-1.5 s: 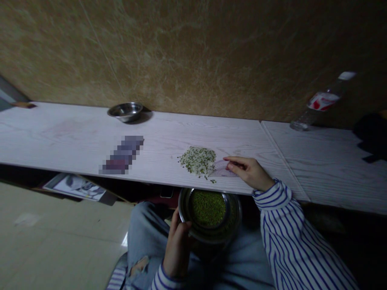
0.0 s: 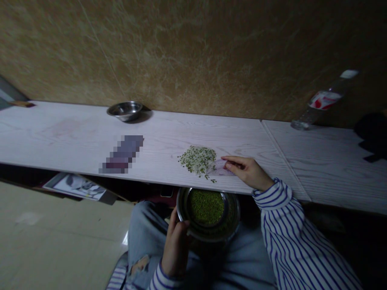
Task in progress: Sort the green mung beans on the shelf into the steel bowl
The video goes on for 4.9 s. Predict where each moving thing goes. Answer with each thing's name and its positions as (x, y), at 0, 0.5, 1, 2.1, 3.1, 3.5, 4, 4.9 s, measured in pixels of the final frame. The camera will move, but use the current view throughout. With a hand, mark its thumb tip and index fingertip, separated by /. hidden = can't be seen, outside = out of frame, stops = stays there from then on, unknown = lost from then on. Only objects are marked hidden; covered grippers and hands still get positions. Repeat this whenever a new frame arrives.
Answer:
clear plastic protractor: (220, 168) (219, 167) (217, 168) (217, 175) (230, 167) (221, 173) (225, 176) (225, 180)
right hand: (226, 165)/(219, 159) (224, 165)/(216, 159) (223, 166)/(216, 160) (224, 175)/(218, 166) (235, 164)/(232, 158) (227, 172)/(224, 165) (232, 175)/(230, 168) (234, 180)/(231, 173)

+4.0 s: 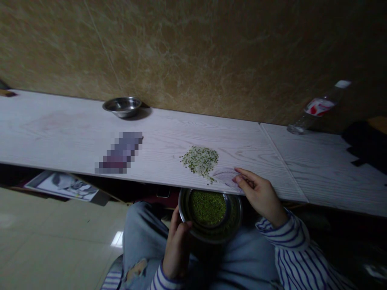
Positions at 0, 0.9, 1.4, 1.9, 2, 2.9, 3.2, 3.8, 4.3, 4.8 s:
clear plastic protractor: (227, 177) (228, 182) (223, 183) (223, 172) (227, 171) (226, 178) (224, 178) (219, 184) (218, 172) (226, 162)
right hand: (235, 177)/(232, 169) (237, 182)/(233, 175) (231, 182)/(225, 175) (231, 171)/(225, 164) (234, 171)/(229, 163) (236, 177)/(230, 170) (234, 177)/(228, 171) (231, 181)/(223, 175) (223, 171)/(216, 165) (230, 160)/(224, 154)

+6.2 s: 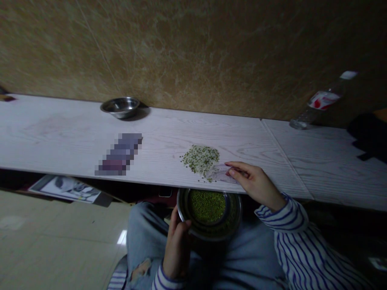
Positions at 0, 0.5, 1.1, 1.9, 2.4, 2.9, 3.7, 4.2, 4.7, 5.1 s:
clear plastic protractor: (222, 172) (228, 176) (230, 179) (225, 178) (225, 177) (224, 176) (226, 179) (226, 179) (232, 177) (236, 170)
right hand: (229, 171)/(222, 165) (236, 174)/(230, 168) (238, 176)/(232, 172) (234, 176)/(228, 170) (234, 175)/(227, 170) (234, 175)/(227, 170) (236, 176)/(228, 171) (236, 176)/(229, 171) (241, 175)/(236, 170) (244, 167)/(239, 162)

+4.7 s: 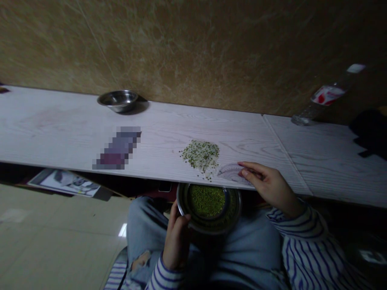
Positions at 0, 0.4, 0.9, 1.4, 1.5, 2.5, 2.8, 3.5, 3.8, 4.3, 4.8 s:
clear plastic protractor: (232, 172) (236, 165) (235, 171) (227, 175) (226, 174) (222, 174) (225, 173) (224, 174) (222, 174) (220, 175) (219, 178)
left hand: (189, 212)/(183, 193) (189, 212)/(184, 194) (189, 212)/(184, 193) (190, 212)/(185, 193) (190, 211)/(185, 193) (189, 212)/(184, 192) (188, 212)/(183, 192) (189, 212)/(185, 195) (189, 211)/(185, 193) (186, 210)/(181, 193) (183, 206)/(179, 191)
right hand: (241, 170)/(236, 166) (245, 163)/(240, 158) (242, 169)/(238, 164) (235, 173)/(230, 166) (234, 172)/(228, 166) (232, 173)/(225, 167) (234, 172)/(228, 165) (234, 172)/(228, 165) (232, 172)/(225, 165) (230, 174)/(223, 168) (231, 177)/(226, 170)

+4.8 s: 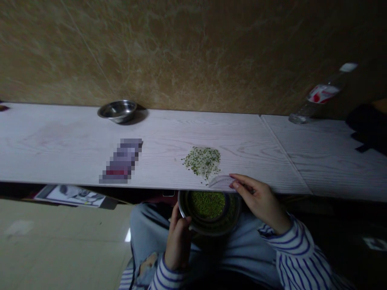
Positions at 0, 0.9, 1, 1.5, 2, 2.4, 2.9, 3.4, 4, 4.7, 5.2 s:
clear plastic protractor: (223, 183) (223, 181) (224, 178) (224, 177) (224, 177) (220, 175) (217, 178) (221, 180) (218, 182) (219, 179) (222, 177)
right hand: (234, 182)/(228, 175) (234, 179)/(226, 174) (234, 176)/(226, 171) (234, 176)/(226, 171) (232, 175)/(226, 170) (230, 174)/(223, 168) (228, 176)/(220, 170) (232, 179)/(225, 174) (229, 180)/(221, 174) (229, 177)/(222, 172) (230, 176)/(224, 170)

